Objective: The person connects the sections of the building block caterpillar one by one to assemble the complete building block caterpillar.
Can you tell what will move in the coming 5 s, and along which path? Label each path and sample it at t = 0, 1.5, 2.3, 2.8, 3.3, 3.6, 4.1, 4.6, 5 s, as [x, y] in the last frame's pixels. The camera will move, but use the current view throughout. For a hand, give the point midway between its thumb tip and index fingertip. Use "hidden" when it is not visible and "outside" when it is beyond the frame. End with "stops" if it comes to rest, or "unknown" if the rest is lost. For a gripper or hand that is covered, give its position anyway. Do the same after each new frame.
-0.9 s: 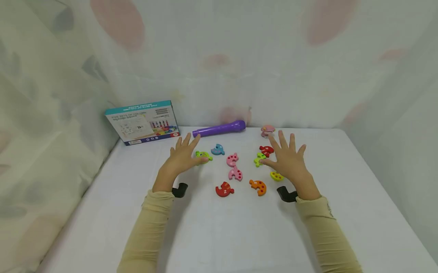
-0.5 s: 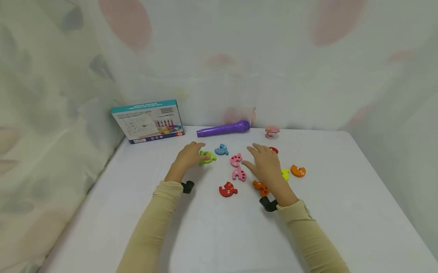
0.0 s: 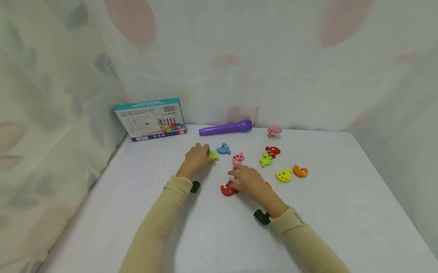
green caterpillar head block: [211, 156] [213, 170] stops
red caterpillar block: [229, 190] [217, 183] stops
orange dotted caterpillar block: [268, 186] [268, 186] [268, 186] [268, 186] [268, 186] [268, 186] [268, 186] [253, 189] [232, 187]
left hand: [207, 157] [210, 170] stops
right hand: [224, 182] [212, 183] [214, 185] [222, 190] [261, 159] [273, 158] [260, 183] [244, 189] [225, 187]

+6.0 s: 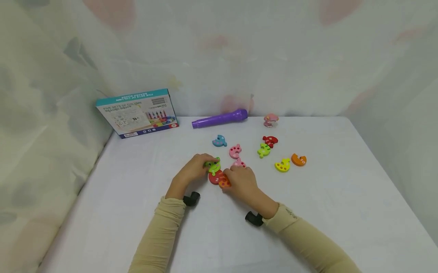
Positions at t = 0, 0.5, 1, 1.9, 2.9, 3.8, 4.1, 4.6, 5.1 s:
pink dotted caterpillar block: [239, 164] [238, 167] [237, 167] [230, 170] stops
lime green dotted caterpillar block: [264, 150] [264, 150] [264, 150] [264, 150] [264, 150] [262, 150] [261, 148] [248, 156] [237, 164]
right hand: [219, 183] [230, 169] [231, 168] [222, 171] [224, 173] [259, 153] [257, 152] [241, 159] [230, 167]

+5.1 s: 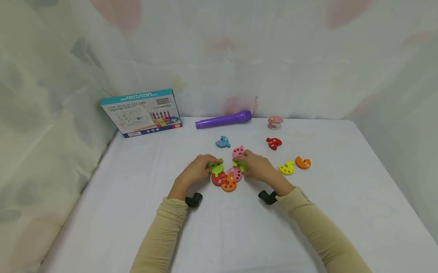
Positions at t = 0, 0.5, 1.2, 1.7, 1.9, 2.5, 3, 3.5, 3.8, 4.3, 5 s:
blue caterpillar block: [222, 143] [222, 143] [222, 143] [222, 143] [222, 143] [220, 143] [233, 141] [258, 167] [252, 172] stops
right hand: [233, 168] [233, 169] [239, 159] [233, 146] [228, 143] [216, 146] [229, 144] [252, 168] [246, 171] [244, 172] [271, 168]

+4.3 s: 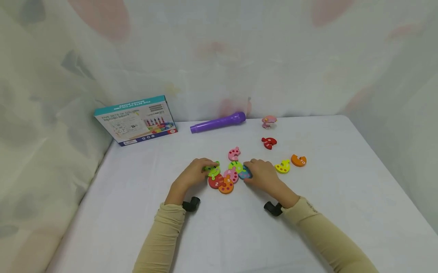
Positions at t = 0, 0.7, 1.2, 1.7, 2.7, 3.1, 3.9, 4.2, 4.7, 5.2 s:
yellow dotted caterpillar block: [283, 167] [283, 167] [281, 168] [279, 168] [253, 177] stops
dark red dotted caterpillar block: [269, 143] [269, 143] [269, 143] [269, 143] [269, 143] [269, 143] [269, 143] [267, 144] [271, 148] [271, 158]
right hand: [240, 173] [266, 167] [278, 170] [276, 170] [248, 178] [248, 180] [258, 149] [264, 147] [268, 149] [266, 162]

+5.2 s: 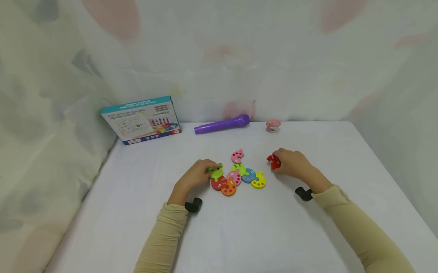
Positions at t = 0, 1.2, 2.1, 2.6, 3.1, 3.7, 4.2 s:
dark red dotted caterpillar block: [274, 162] [263, 171] stops
pink dotted caterpillar block: [237, 156] [237, 156] [237, 156] [237, 156] [239, 157] [258, 155] [266, 160]
right hand: [270, 165] [258, 173] [257, 169] [238, 154] [241, 155] [261, 159] [269, 166]

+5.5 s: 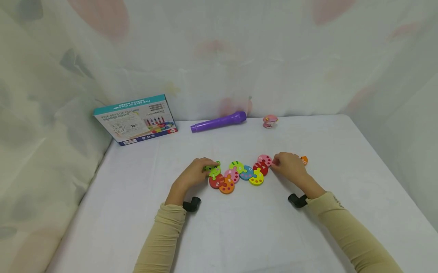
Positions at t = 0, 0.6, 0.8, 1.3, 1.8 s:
orange caterpillar tail block: [303, 160] [298, 159] [300, 160] [298, 159] [286, 161]
right hand: [268, 167] [292, 157] [296, 160] [296, 163] [281, 163]

